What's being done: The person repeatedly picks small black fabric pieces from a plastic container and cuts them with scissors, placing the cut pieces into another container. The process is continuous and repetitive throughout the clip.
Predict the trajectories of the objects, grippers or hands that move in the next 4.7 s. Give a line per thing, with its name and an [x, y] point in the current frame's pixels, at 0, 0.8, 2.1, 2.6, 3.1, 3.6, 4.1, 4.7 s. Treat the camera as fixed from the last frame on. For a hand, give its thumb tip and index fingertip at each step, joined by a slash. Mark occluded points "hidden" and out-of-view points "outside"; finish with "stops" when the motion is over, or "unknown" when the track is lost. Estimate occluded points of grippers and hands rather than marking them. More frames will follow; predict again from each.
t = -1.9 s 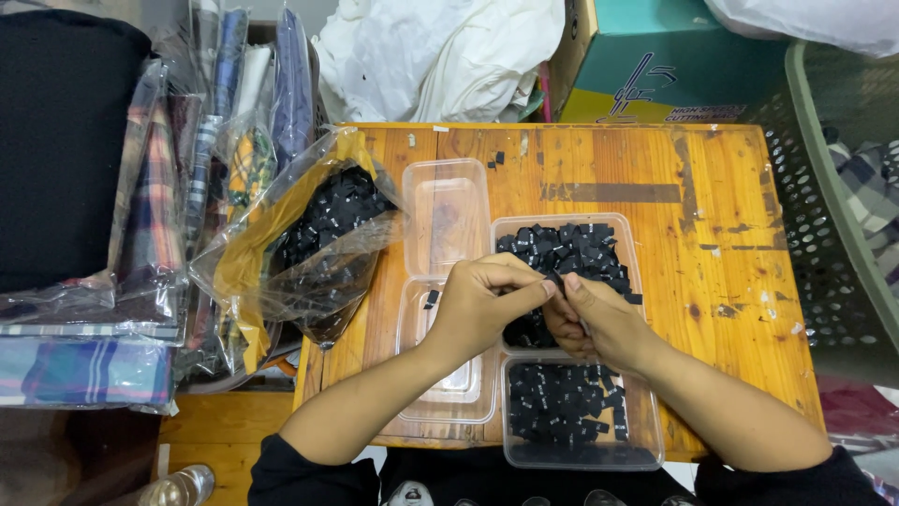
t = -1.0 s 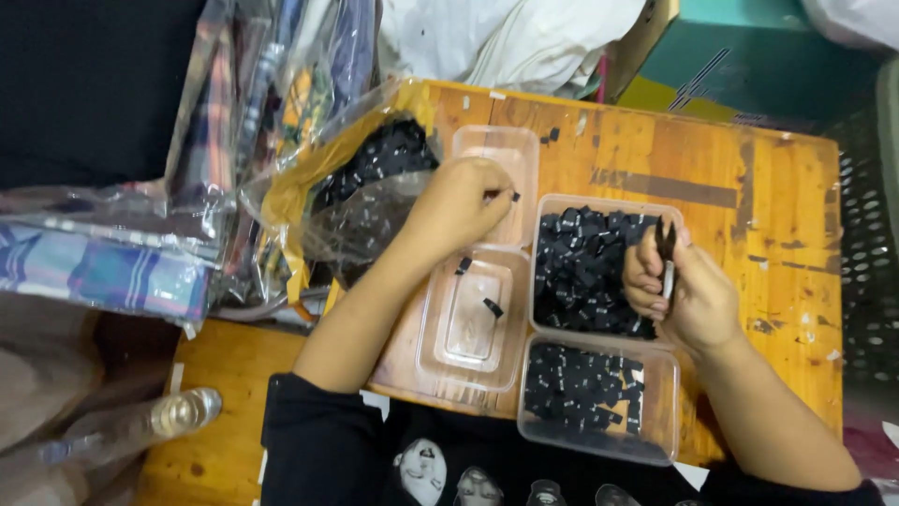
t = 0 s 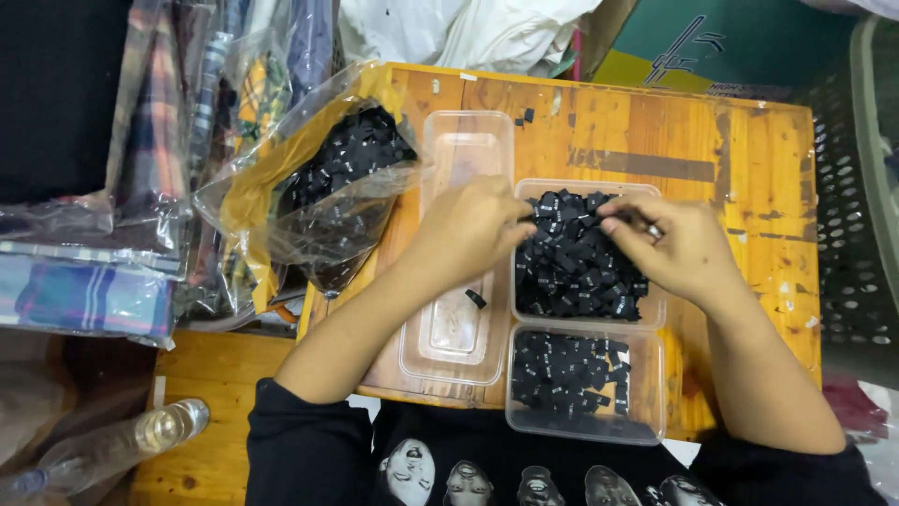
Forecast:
black thread snips: [646, 228] [641, 226] [629, 223] [629, 237] [641, 253] [654, 260] [640, 237] [604, 267]
small black fabric label: [486, 178] [485, 157] stops
small black fabric label: hidden [600, 224] [601, 225] [595, 234] [582, 241] [590, 247] [585, 252] [582, 241]
left hand: [533, 230]/[525, 221] [569, 259]/[559, 236] [558, 240]/[556, 235] [565, 230]/[566, 231] [574, 240]/[578, 232] [581, 257]/[587, 241] [580, 257]/[588, 249] [576, 245]/[580, 236]
right hand: [608, 226]/[603, 216] [606, 234]/[595, 245] [601, 230]/[620, 261] [594, 251]/[595, 261] [588, 243]/[587, 234] [601, 240]/[607, 229] [589, 250]/[589, 243] [603, 241]/[581, 289]

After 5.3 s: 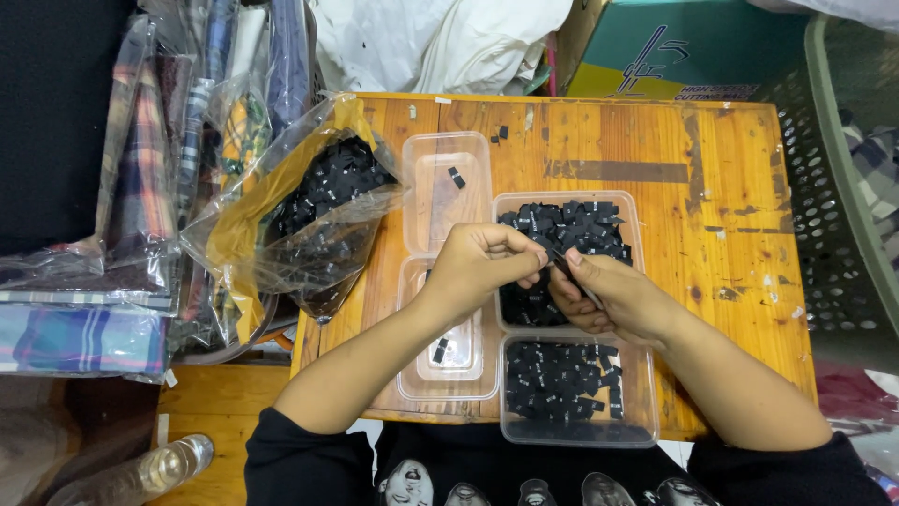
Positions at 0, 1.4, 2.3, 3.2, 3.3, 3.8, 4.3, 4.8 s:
black thread snips: [573, 277] [570, 277] [597, 240] [691, 170] [670, 142] [662, 152] [659, 186] [659, 188]
small black fabric label: [546, 254] [546, 255] [553, 256] [477, 199] [468, 192] [424, 160] [474, 207] [453, 213]
left hand: [538, 261]/[546, 252] [539, 266]/[547, 253] [541, 261]/[549, 251] [543, 233]/[541, 226] [506, 197]/[506, 192] [436, 161]/[446, 159] [477, 214]/[485, 211] [465, 216]/[467, 212]
right hand: [565, 246]/[572, 299] [564, 248]/[576, 297] [604, 229]/[565, 250] [655, 148]/[648, 164] [636, 134]/[634, 123] [619, 163]/[623, 153] [623, 174]/[620, 173] [634, 174]/[636, 176]

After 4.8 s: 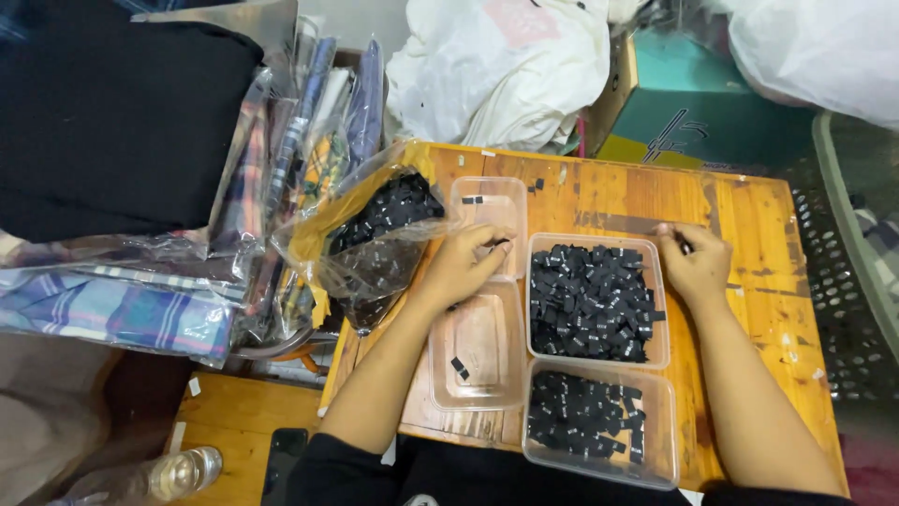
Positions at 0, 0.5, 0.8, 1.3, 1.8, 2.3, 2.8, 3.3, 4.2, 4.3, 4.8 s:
black thread snips: [681, 242] [662, 244] [655, 246] [708, 315] [685, 354] [687, 356] [726, 339] [682, 246] [597, 273] [595, 274] [616, 265]
small black fabric label: [500, 242] [500, 260] [517, 264] [519, 266] [519, 267] [519, 266] [511, 257] [504, 238] [536, 262] [539, 265] [560, 280]
left hand: [511, 245]/[513, 242] [501, 268]/[502, 266] [513, 273]/[517, 270] [519, 271]/[508, 279] [521, 273]/[525, 273] [522, 273]/[527, 272] [517, 260]/[519, 263] [510, 242]/[514, 241] [548, 294]/[559, 245] [552, 294]/[564, 247] [539, 265]/[564, 276]
right hand: [659, 228]/[661, 230] [654, 233]/[629, 229] [645, 251]/[631, 248] [680, 310]/[695, 274] [659, 349]/[668, 321] [667, 342]/[663, 326] [734, 327]/[703, 323] [666, 236]/[648, 244] [562, 277]/[552, 263] [559, 282]/[548, 270] [573, 271]/[573, 273]

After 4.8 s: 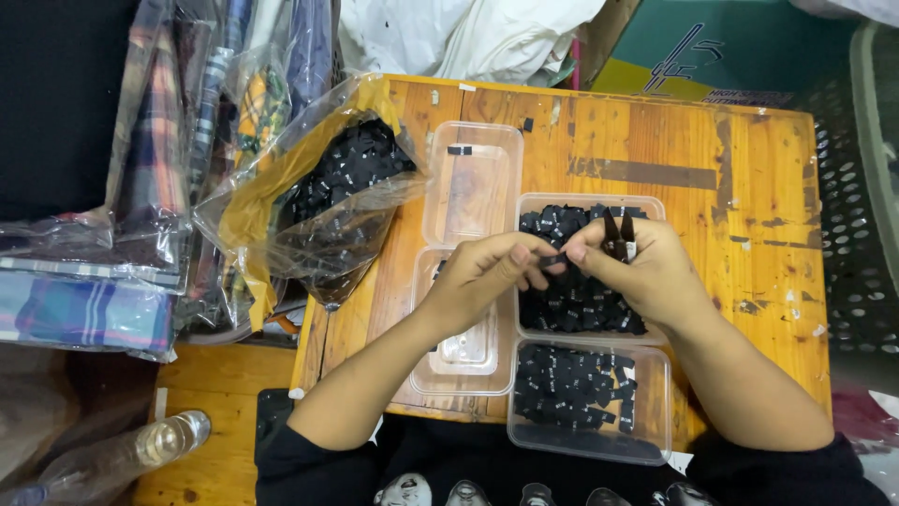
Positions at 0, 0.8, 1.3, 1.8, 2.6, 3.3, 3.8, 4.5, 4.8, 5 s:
black thread snips: [621, 239] [606, 237] [597, 251] [590, 250] [565, 284] stops
left hand: [528, 245]/[557, 253] [542, 262]/[550, 262] [551, 274]/[549, 257] [545, 277]/[545, 267] [536, 264]/[534, 265] stops
right hand: [569, 246]/[569, 248] [569, 241]/[563, 248] [553, 259]/[550, 261] [559, 261]/[555, 267] [557, 253]/[560, 303] [559, 252]/[566, 302] stops

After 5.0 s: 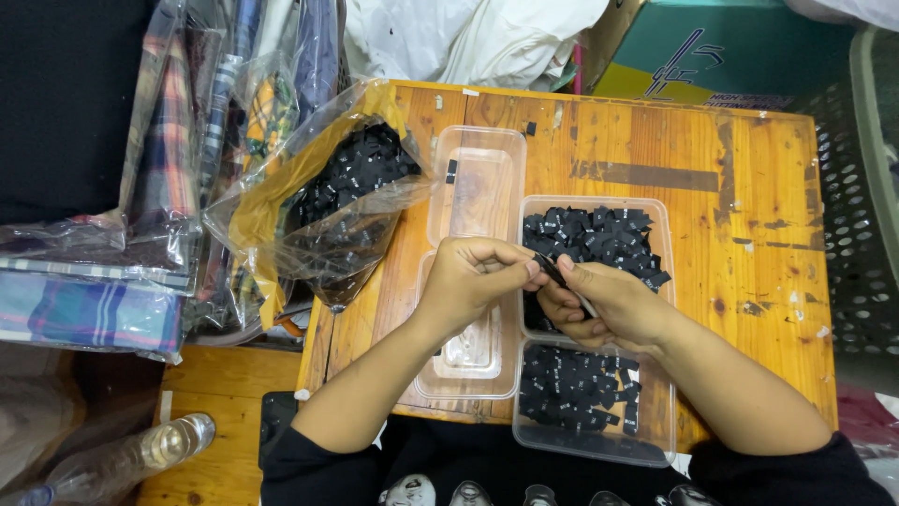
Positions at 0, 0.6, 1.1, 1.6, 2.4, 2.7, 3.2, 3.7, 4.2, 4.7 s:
black thread snips: [565, 282] [564, 282] [563, 282] [562, 282] [601, 274] [601, 268] [607, 254] [620, 248] [658, 226] [611, 258]
small black fabric label: [541, 260] [540, 259] [541, 261] [540, 261] [486, 246] [496, 251] [463, 197] stops
left hand: [536, 268]/[538, 266] [536, 267]/[538, 265] [536, 269]/[538, 267] [535, 269]/[537, 267] [480, 247]/[483, 250] [489, 251]/[493, 249] [456, 202]/[461, 202] [459, 200]/[464, 187] [461, 199]/[469, 192] [503, 227]/[507, 226]
right hand: [561, 252]/[571, 304] [560, 252]/[569, 304] [557, 254]/[569, 303] [557, 251]/[569, 303] [602, 238]/[600, 291] [599, 242]/[607, 292] [607, 228]/[610, 279] [617, 220]/[619, 271] [614, 230]/[657, 237] [595, 274]/[603, 264]

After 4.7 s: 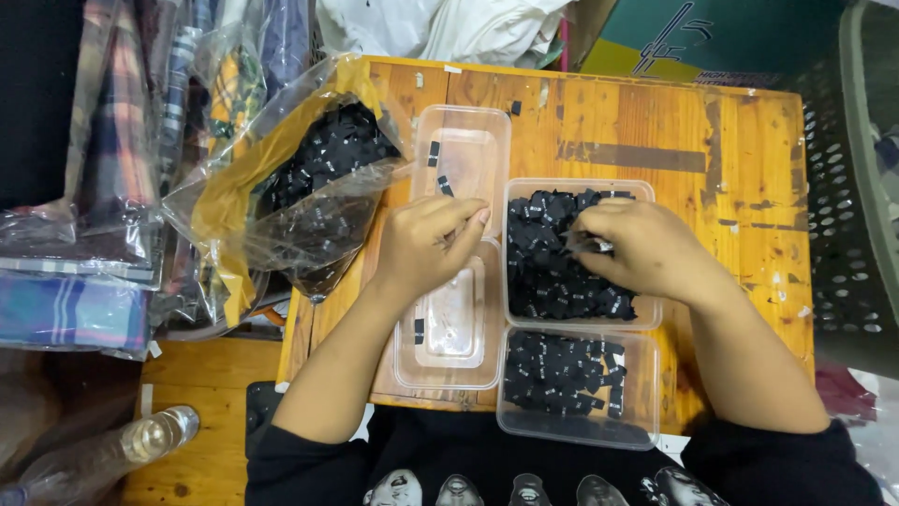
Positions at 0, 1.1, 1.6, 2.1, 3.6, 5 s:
black thread snips: [597, 243] [618, 220] [629, 200] [626, 224] [628, 204] [632, 196]
left hand: [485, 213]/[490, 212] [506, 238]/[508, 235] [510, 245]/[514, 241] [513, 246]/[515, 241] [512, 243]/[516, 244] [508, 241]/[512, 240]
right hand: [581, 260]/[589, 250] [591, 238]/[618, 251] [596, 219]/[631, 224] [577, 242]/[620, 239] [591, 230]/[617, 234] [597, 223]/[615, 226]

